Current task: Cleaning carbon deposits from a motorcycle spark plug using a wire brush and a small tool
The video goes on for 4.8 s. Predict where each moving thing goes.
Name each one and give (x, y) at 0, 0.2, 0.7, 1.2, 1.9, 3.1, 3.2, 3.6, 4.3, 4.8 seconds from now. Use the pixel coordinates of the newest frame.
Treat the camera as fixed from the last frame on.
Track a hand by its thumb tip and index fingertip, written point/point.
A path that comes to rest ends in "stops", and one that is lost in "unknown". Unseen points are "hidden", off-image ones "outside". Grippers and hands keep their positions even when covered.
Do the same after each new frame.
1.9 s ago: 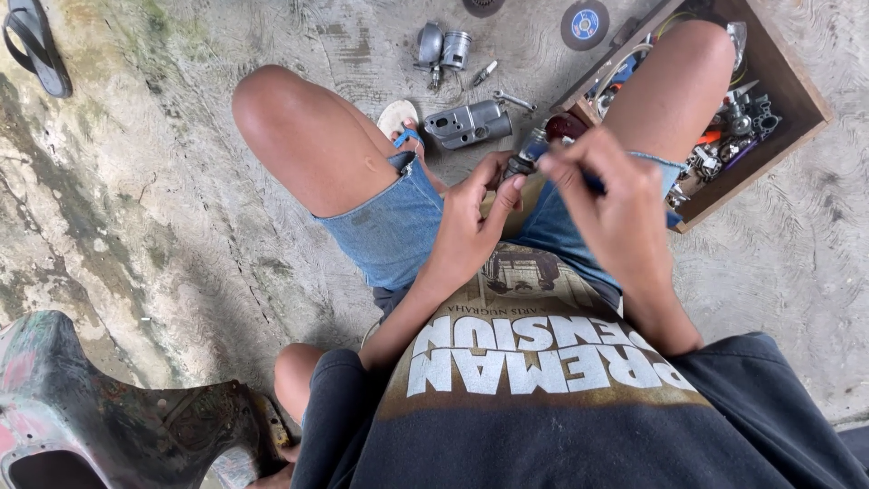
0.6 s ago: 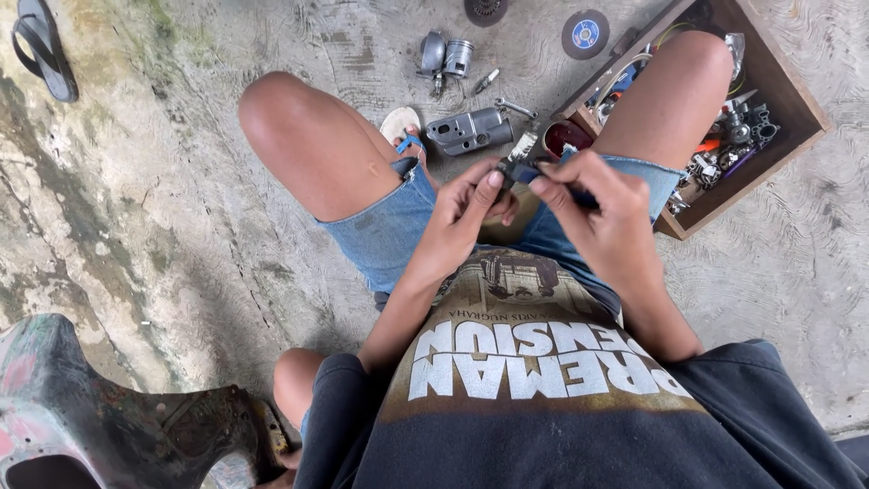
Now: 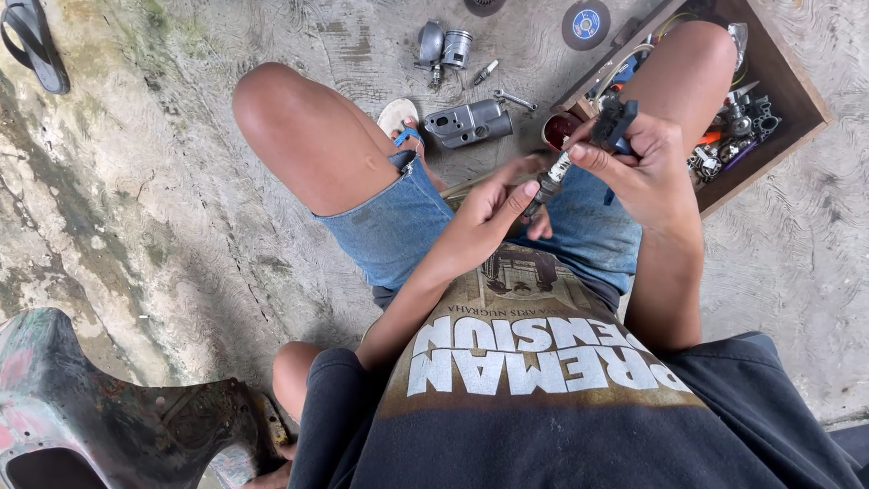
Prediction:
spark plug with white insulator: (547, 183) (548, 175) (528, 158) (513, 156) (520, 153) (496, 150) (502, 147) (497, 140) (494, 147) (496, 149)
blue-handled wire brush: (612, 144) (609, 141) (598, 161) (585, 167) (575, 184) (571, 166) (576, 158) (548, 178) (552, 171) (561, 165)
left hand: (534, 185)/(561, 171) (536, 186)/(552, 159) (514, 175)/(536, 159) (500, 172)/(525, 163) (497, 172)/(525, 160) (497, 165)/(494, 135) (498, 165)/(494, 135) (496, 161)/(491, 133) (490, 163)/(491, 139) (496, 167)/(500, 147)
right hand: (562, 150)/(573, 138) (556, 148)/(572, 123) (544, 154)/(558, 156) (539, 146)/(553, 160) (533, 160)/(550, 168) (521, 141)/(543, 154) (524, 138)/(544, 152) (515, 146)/(534, 160) (512, 145)/(532, 156) (518, 152)/(537, 164)

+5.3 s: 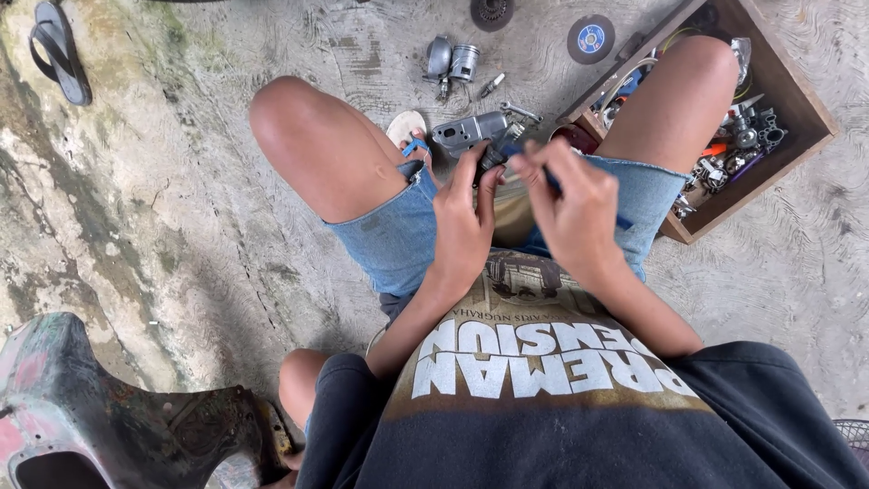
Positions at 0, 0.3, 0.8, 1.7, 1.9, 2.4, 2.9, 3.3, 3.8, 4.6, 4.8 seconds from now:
spark plug with white insulator: (497, 152) (498, 152) (500, 150) (499, 158) (518, 166) (534, 166) (524, 167) (509, 168) (508, 166) (536, 190) (547, 191)
blue-handled wire brush: (553, 178) (552, 184) (549, 185) (572, 172) (577, 125) (585, 138) (589, 170) (578, 169) (563, 187) (588, 152) (584, 152)
left hand: (494, 169)/(496, 147) (497, 169)/(494, 143) (493, 169)/(496, 144) (488, 167)/(515, 165) (498, 174)/(528, 183) (511, 176)/(535, 178) (502, 172)/(531, 191) (489, 169)/(522, 190) (484, 169)/(516, 190) (511, 180)/(550, 214) (529, 191)/(563, 207)
right hand: (516, 155)/(533, 166) (521, 152)/(536, 165) (521, 154)/(537, 169) (533, 141)/(546, 152) (567, 119)/(570, 98) (553, 137)/(555, 121) (536, 157)/(550, 164) (523, 157)/(538, 170) (524, 162)/(539, 173) (549, 153)/(548, 145) (543, 151)/(549, 154)

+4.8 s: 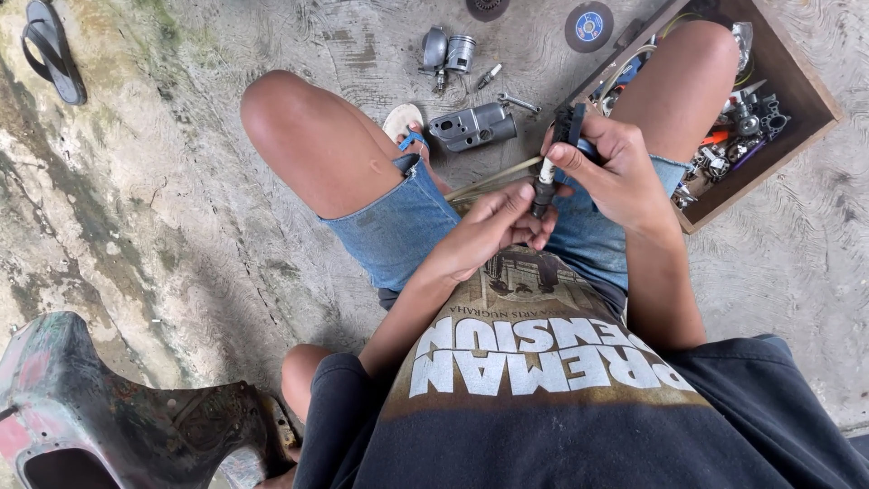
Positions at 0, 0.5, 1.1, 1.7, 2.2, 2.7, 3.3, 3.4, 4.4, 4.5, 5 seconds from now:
spark plug with white insulator: (545, 185) (517, 163) (509, 154) (499, 165) (501, 164) (501, 163) (493, 159) (489, 155) (507, 166) (509, 170) (532, 191)
blue-handled wire brush: (581, 144) (612, 105) (563, 182) (566, 166) (573, 166) (574, 163) (565, 163) (593, 153) (600, 149) (589, 157) (588, 154)
left hand: (527, 186)/(561, 201) (512, 185)/(527, 161) (501, 179)/(518, 172) (497, 180)/(511, 179) (498, 178)/(514, 176) (499, 178)/(514, 178) (494, 173)/(507, 158) (489, 174)/(502, 157) (491, 183)/(519, 176) (493, 185)/(523, 178) (512, 199)/(548, 196)
right hand: (540, 144)/(546, 147) (611, 124)/(620, 82) (523, 158)/(539, 164) (517, 150)/(535, 159) (523, 145)/(548, 158) (520, 145)/(545, 161) (525, 141)/(549, 151) (543, 127)/(564, 141) (545, 135)/(566, 144) (554, 127)/(573, 140) (535, 165)/(535, 137)

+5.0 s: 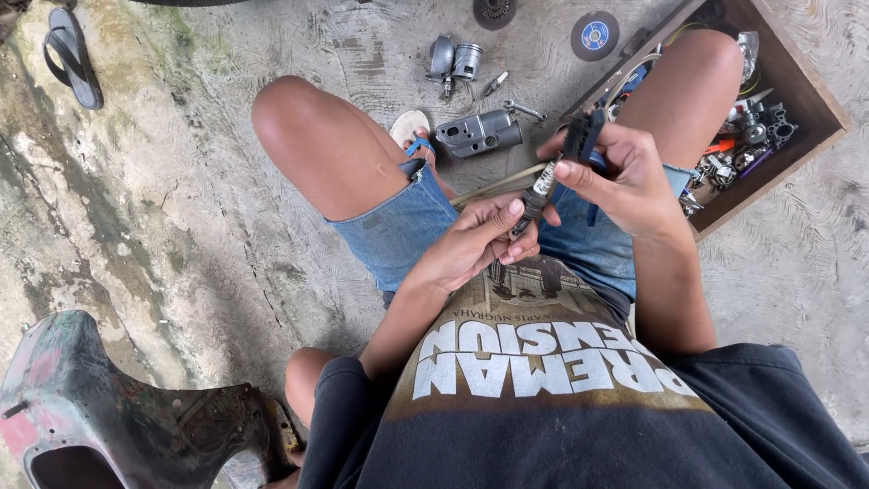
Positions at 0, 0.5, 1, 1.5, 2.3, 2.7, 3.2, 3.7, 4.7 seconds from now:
spark plug with white insulator: (538, 194) (533, 185) (511, 168) (511, 171) (514, 172) (511, 164) (513, 168) (510, 167) (483, 156)
blue-handled wire brush: (595, 158) (576, 150) (586, 173) (581, 173) (583, 160) (569, 184) (575, 175) (577, 163) (591, 162)
left hand: (518, 201)/(554, 199) (535, 209)/(540, 165) (509, 187)/(523, 161) (505, 189)/(521, 165) (501, 188)/(519, 162) (497, 187)/(517, 163) (499, 186)/(521, 163) (499, 183)/(520, 161) (479, 174)/(491, 144)
right hand: (541, 168)/(542, 140) (537, 159)/(538, 141) (547, 153)/(555, 157) (539, 151)/(557, 164) (538, 142)/(556, 160) (532, 147)/(551, 168) (537, 142)/(555, 162) (534, 141)/(553, 161) (544, 147)/(562, 153)

